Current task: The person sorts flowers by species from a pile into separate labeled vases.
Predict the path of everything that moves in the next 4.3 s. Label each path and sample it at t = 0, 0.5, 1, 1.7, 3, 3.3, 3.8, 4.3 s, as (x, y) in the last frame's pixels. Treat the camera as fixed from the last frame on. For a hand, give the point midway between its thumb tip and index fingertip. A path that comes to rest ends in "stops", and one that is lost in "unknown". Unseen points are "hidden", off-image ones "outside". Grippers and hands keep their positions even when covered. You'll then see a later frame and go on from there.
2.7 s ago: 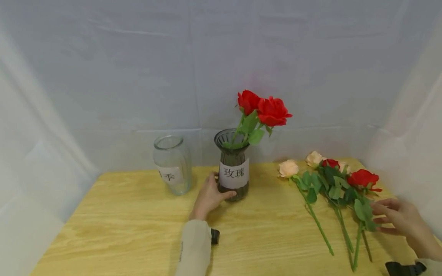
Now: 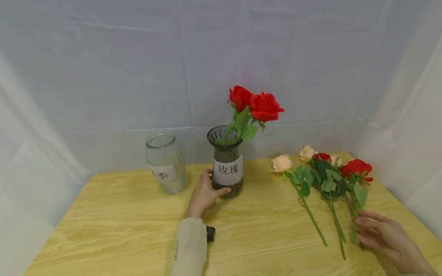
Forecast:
large open red rose: (359, 193) (364, 184) (370, 174) (373, 165) (360, 144) (357, 142) (359, 142) (349, 137)
right hand: (348, 213) (350, 201) (351, 190) (343, 180) (329, 165) (325, 163) (321, 160) (308, 153)

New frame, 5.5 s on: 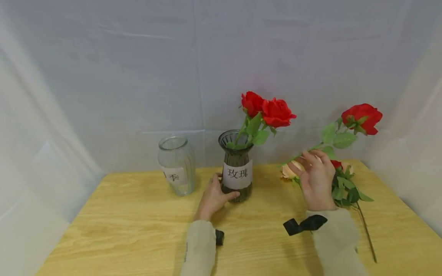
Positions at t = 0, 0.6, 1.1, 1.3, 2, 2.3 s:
large open red rose: (335, 138) (333, 133) (328, 129) (324, 131) (318, 127) hidden
right hand: (299, 149) (292, 145) (284, 139) (281, 139) (274, 135) unknown

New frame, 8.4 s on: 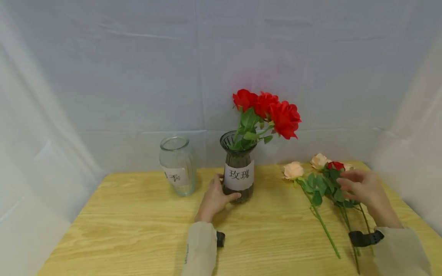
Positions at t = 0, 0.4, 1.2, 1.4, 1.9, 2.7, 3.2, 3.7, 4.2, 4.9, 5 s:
red rosebud with dark leaves: (338, 192) (338, 192) (338, 192) (338, 192) (338, 192) (342, 195) (342, 190) (348, 179) (354, 174) stops
right hand: (330, 175) (336, 184) (342, 202) (342, 205) (340, 214) (337, 220) (340, 213) (335, 200) (336, 191) (328, 185) (325, 184)

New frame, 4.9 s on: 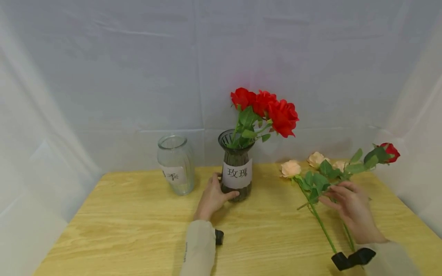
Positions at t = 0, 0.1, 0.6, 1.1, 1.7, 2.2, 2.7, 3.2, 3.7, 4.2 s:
red rosebud with dark leaves: (352, 170) (351, 170) (349, 168) (346, 163) (348, 160) (349, 154) (351, 146) (346, 143) (334, 138) (320, 127)
right hand: (325, 183) (323, 182) (316, 176) (311, 170) (305, 163) (298, 155) (295, 146) (286, 143) (269, 143) (255, 141)

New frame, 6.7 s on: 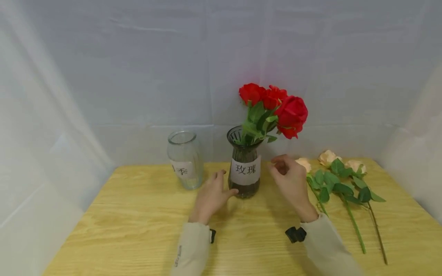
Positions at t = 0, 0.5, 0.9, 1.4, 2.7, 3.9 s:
left hand: (225, 179) (200, 186) (184, 185) (172, 177) (185, 175) (183, 179)
right hand: (264, 162) (301, 177) (323, 182) (336, 188) (336, 191) (326, 196)

